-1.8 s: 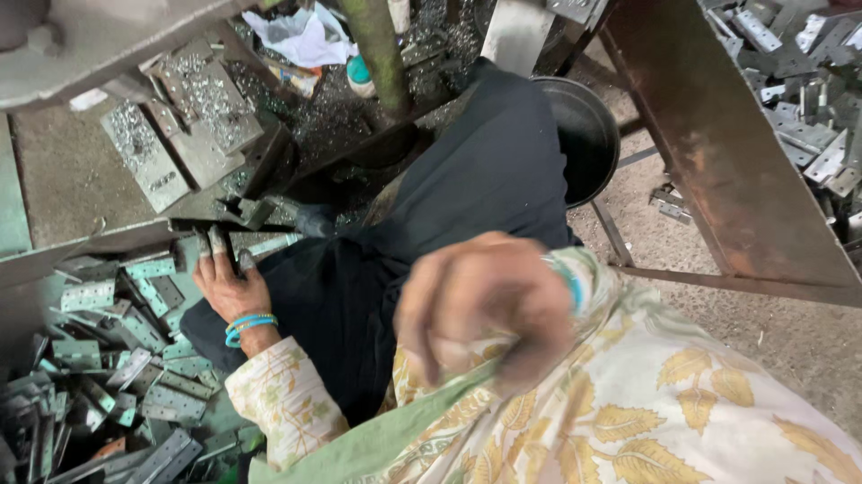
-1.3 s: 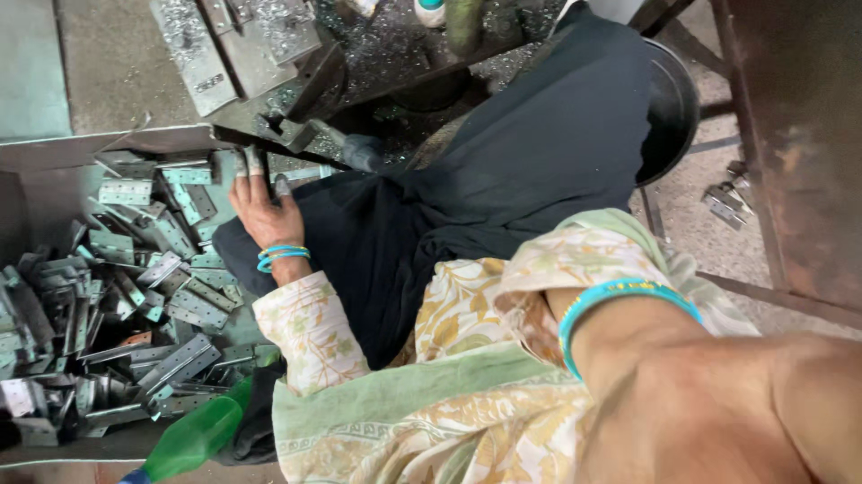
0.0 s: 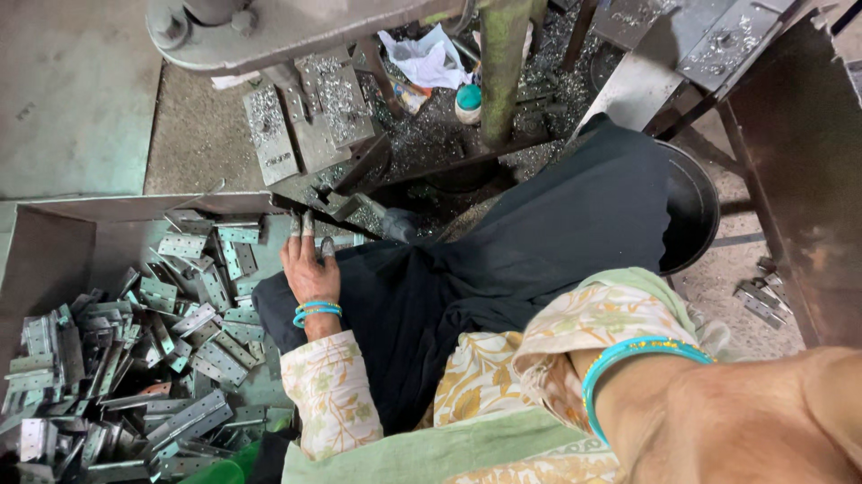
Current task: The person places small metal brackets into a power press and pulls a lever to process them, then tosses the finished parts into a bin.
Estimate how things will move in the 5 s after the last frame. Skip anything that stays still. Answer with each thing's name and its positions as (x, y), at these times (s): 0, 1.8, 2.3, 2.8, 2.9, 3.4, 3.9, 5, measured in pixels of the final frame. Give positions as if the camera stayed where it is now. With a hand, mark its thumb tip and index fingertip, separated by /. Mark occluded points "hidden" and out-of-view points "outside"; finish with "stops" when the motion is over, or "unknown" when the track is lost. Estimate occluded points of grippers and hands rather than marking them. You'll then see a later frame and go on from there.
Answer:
left hand: (328, 245)/(309, 217) outside outside outside outside/(820, 409) (316, 423)/(167, 376) (274, 329)/(218, 327) (292, 336)/(259, 337)

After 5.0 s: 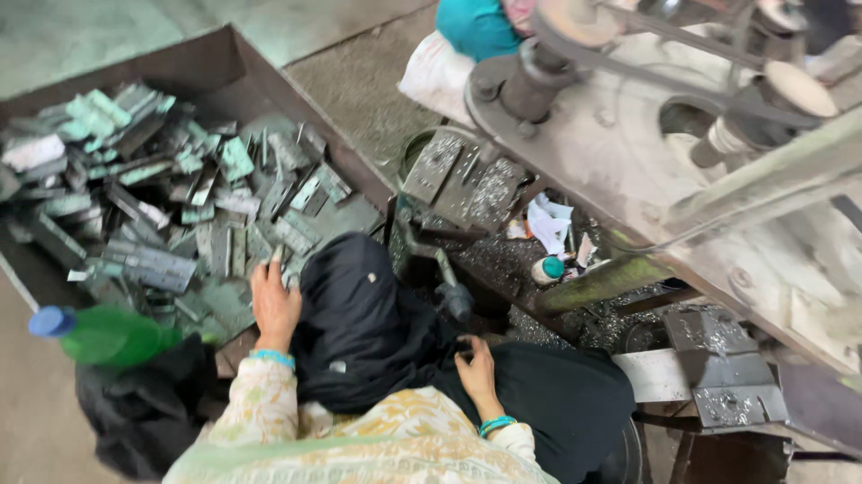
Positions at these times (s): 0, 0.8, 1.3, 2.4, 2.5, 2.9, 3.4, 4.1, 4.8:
metal press lever with black grip: (448, 278) (448, 278) (448, 278) (445, 279) (444, 277) (444, 272) (438, 300) (446, 283) (447, 296)
steel hinge with holes: (266, 289) (266, 289) (269, 276) (451, 179) (452, 179) (460, 173) (459, 168) (458, 174) (460, 180)
left hand: (293, 280)/(276, 254) (265, 328)/(248, 304) (254, 307)/(253, 280) (445, 233)/(444, 212) (445, 234)/(445, 216) (439, 228)/(446, 217) (442, 224)/(447, 211) (451, 219)/(455, 207) (452, 209)/(458, 201)
right hand: (458, 356)/(461, 339) (470, 342)/(473, 327) (465, 330)/(467, 314) (437, 311)/(447, 281) (435, 310)/(447, 279) (438, 298)/(450, 271) (432, 340)/(441, 305) (439, 313)/(447, 285) (441, 335)/(446, 304)

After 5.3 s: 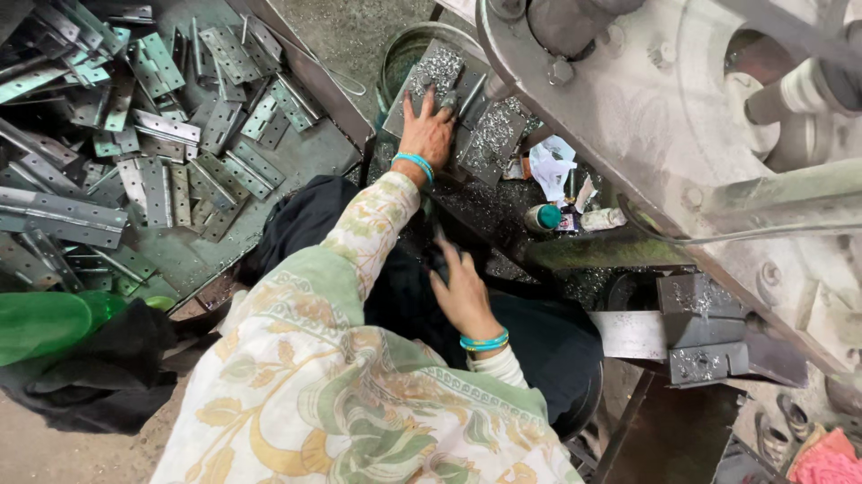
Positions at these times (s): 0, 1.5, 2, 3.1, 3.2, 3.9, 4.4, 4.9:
metal press lever with black grip: (439, 237) (430, 243) (426, 239) (426, 243) (431, 230) (434, 235) (433, 237) (429, 255)
steel hinge with holes: (470, 101) (461, 132) (463, 152) (451, 118) (452, 119) (456, 111) (461, 104) (465, 99)
left hand: (448, 130)/(451, 116) (430, 173)/(440, 152) (425, 147)/(427, 119) (431, 151)/(431, 139) (432, 153)/(432, 140) (438, 140)/(438, 131) (441, 131)/(443, 122) (439, 139)/(442, 123)
right hand: (431, 281)/(440, 246) (435, 260)/(456, 227) (478, 182)/(490, 169) (417, 277)/(426, 241) (423, 267)/(432, 236) (428, 274)/(433, 245) (427, 283)/(431, 251) (421, 293)/(425, 259)

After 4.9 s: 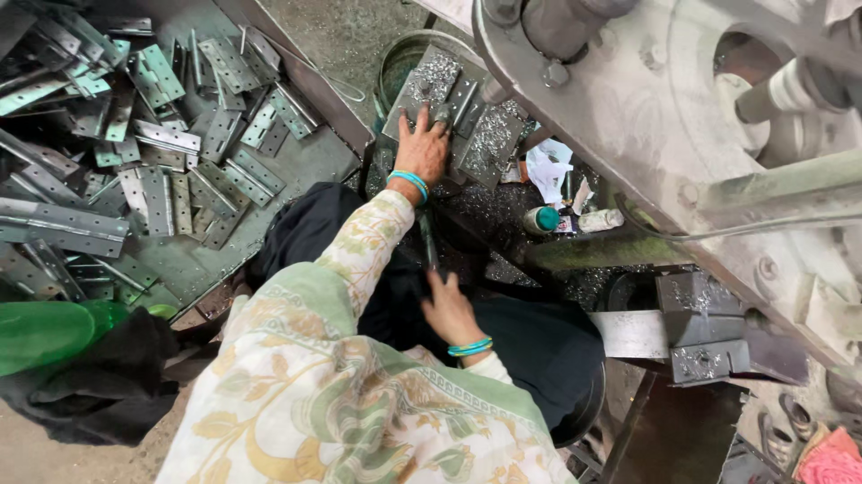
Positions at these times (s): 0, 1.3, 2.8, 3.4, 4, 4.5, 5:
steel hinge with holes: (217, 190) (199, 195) (450, 142) (458, 119) stops
left hand: (440, 145)/(443, 129) (234, 216)/(219, 197) (443, 180)/(449, 165) (445, 171)/(446, 156) (434, 167)/(431, 153) (435, 165)/(433, 144) (433, 166)/(430, 153)
right hand: (425, 299)/(428, 265) (432, 292)/(434, 262) (429, 279)/(435, 249) (420, 300)/(427, 266) (428, 293)/(434, 263) (427, 288)/(434, 259) (423, 296)/(430, 266)

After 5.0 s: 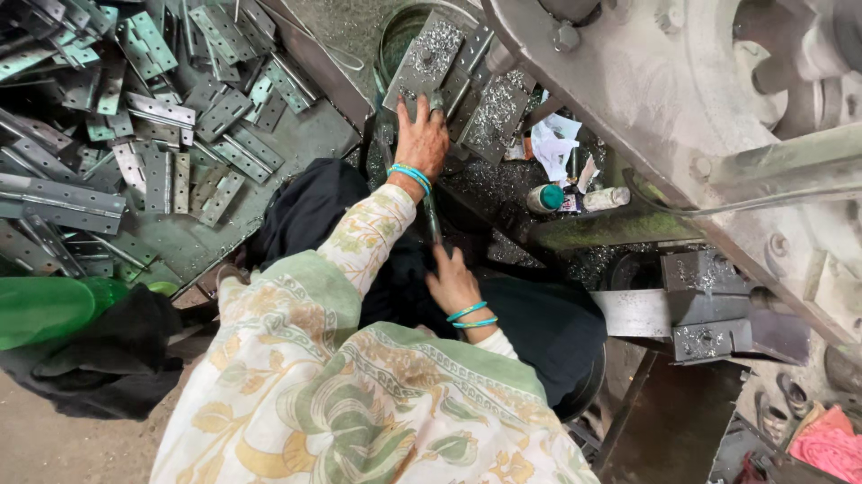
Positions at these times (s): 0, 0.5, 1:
metal press lever with black grip: (436, 237) (428, 247) (434, 254)
left hand: (439, 139)/(436, 126) (443, 139)/(440, 128) (445, 126)/(447, 112)

